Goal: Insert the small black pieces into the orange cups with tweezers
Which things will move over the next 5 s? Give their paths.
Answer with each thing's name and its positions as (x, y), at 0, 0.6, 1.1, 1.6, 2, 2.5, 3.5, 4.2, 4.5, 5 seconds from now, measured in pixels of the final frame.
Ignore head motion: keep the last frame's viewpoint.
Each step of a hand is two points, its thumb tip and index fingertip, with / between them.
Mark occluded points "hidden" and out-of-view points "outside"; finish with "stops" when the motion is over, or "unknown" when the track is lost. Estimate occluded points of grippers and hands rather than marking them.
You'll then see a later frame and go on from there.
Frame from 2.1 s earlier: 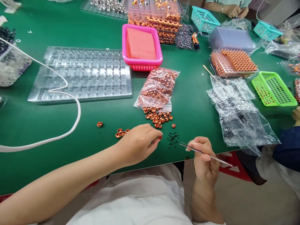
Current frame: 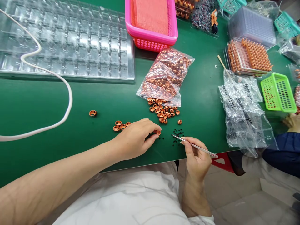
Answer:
metal tweezers: (195, 146) (192, 151) (188, 151) (186, 154) (185, 158) (181, 161) (175, 166) (176, 164) (180, 167) (177, 165)
orange cup: (158, 133) (161, 136) (160, 137) (159, 137) (159, 136) (161, 141) (164, 150) stops
small black piece: (172, 135) (163, 137) (161, 137) (160, 137) (160, 136) hidden hidden hidden hidden hidden
left hand: (156, 134)/(158, 135) (159, 137)/(163, 138) (159, 137)/(164, 138) (158, 137)/(163, 138) (158, 137)/(163, 138) (160, 141)/(165, 142) (164, 149)/(167, 151) stops
right hand: (185, 143)/(186, 140) (179, 147)/(181, 145) (175, 148)/(175, 145) (174, 149)/(173, 145) (173, 151)/(172, 148) unknown

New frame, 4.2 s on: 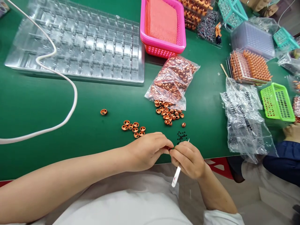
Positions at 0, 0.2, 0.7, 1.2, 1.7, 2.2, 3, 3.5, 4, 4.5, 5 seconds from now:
metal tweezers: (180, 165) (185, 168) (181, 166) (178, 167) (185, 167) (208, 168) (210, 160) (212, 154) (206, 153) stops
orange cup: (170, 149) (171, 150) (170, 151) (170, 152) (154, 136) (135, 121) stops
orange cup: (184, 124) (184, 124) (184, 124) (184, 124) (184, 124) (184, 124) (178, 130) (172, 135) (166, 136) stops
left hand: (169, 148)/(172, 152) (169, 148)/(173, 151) (169, 150)/(174, 153) (170, 151)/(172, 154) (152, 134)/(152, 139) (131, 120)/(129, 120) (181, 124)/(180, 124) (171, 134)/(171, 136) (167, 135)/(168, 138) (168, 135)/(167, 136) (168, 136)/(165, 136)
right hand: (172, 155)/(168, 153) (175, 155)/(173, 153) (175, 158)/(169, 155) (171, 160)/(165, 155) (177, 152)/(177, 154) (196, 153)/(201, 155) (201, 154)/(201, 152) (215, 156)/(202, 146) (196, 149)/(196, 147) stops

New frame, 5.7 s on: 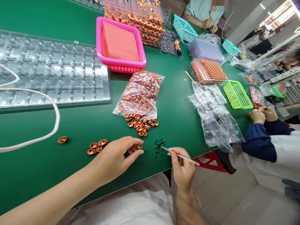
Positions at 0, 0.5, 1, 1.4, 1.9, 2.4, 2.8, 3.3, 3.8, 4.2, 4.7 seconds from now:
metal tweezers: (180, 156) (179, 158) (178, 155) (180, 158) (176, 161) (176, 161) (173, 161) (172, 161) (173, 159) stops
orange cup: (139, 146) (140, 148) (141, 149) (142, 151) (144, 150) (143, 151) (141, 151) (141, 152) (141, 150) stops
small black piece: (161, 146) (162, 148) (159, 147) (152, 150) (148, 151) (147, 153) (145, 153) (143, 154) (144, 151) (143, 153) (146, 152)
right hand: (174, 155)/(172, 152) (174, 155)/(173, 153) (174, 154)/(173, 152) (170, 156)/(170, 154) (165, 158)/(164, 156) (164, 158)/(164, 157) (163, 158)/(162, 157) (162, 158)/(161, 157) (162, 157)/(162, 156) (162, 158)/(162, 157) (165, 157)/(166, 155)

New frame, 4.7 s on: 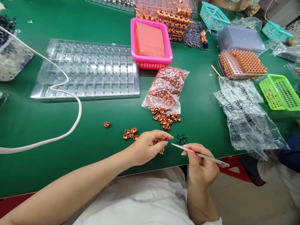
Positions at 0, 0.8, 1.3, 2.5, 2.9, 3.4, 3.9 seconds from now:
metal tweezers: (200, 155) (200, 156) (198, 155) (193, 157) (190, 155) (188, 162) (188, 163)
right hand: (189, 151)/(190, 149) (187, 152)/(188, 150) (186, 152)/(186, 150) (181, 153)/(182, 149) (181, 153)/(181, 149) (180, 158)/(177, 153) (180, 158)/(177, 154)

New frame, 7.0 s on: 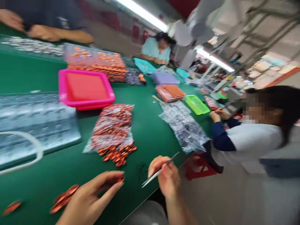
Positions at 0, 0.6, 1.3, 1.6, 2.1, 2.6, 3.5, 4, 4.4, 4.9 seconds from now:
metal tweezers: (159, 171) (144, 197) (142, 197) (141, 197) (142, 204) (143, 204) (145, 204) (143, 206) (141, 208) (140, 204)
orange cup: (121, 180) (125, 183) (126, 188) (126, 189) (128, 190) (127, 191) (129, 191) (129, 192) (128, 194) (127, 190)
left hand: (118, 186)/(120, 177) (123, 186)/(128, 181) (124, 189)/(130, 184) (124, 190)/(129, 185) (124, 191)/(130, 188) (124, 193)/(131, 189) (126, 194)/(132, 190) (126, 196)/(132, 191) (125, 196)/(132, 192) (126, 194)/(131, 190)
right hand: (163, 167)/(155, 170) (137, 186)/(129, 186) (136, 191)/(126, 192) (136, 191)/(127, 191) (137, 196)/(127, 196) unknown

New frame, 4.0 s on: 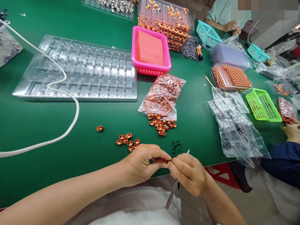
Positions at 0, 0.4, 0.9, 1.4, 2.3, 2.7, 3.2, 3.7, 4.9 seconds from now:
metal tweezers: (178, 179) (177, 181) (179, 178) (219, 157) (198, 170) (197, 170) (199, 171) (198, 174) (207, 177)
orange cup: (167, 161) (167, 162) (167, 159) (166, 153) (166, 157) stops
left hand: (166, 163)/(171, 162) (165, 163)/(171, 163) (167, 162)/(170, 160) (166, 156)/(167, 155) (165, 158)/(171, 157) stops
right hand: (175, 172)/(166, 168) (176, 173)/(166, 167) (177, 170)/(167, 162) (215, 155)/(202, 146) (183, 167)/(183, 164) (181, 167)/(181, 163) (182, 165)/(183, 163) (181, 166)/(180, 163) (193, 165)/(187, 159)

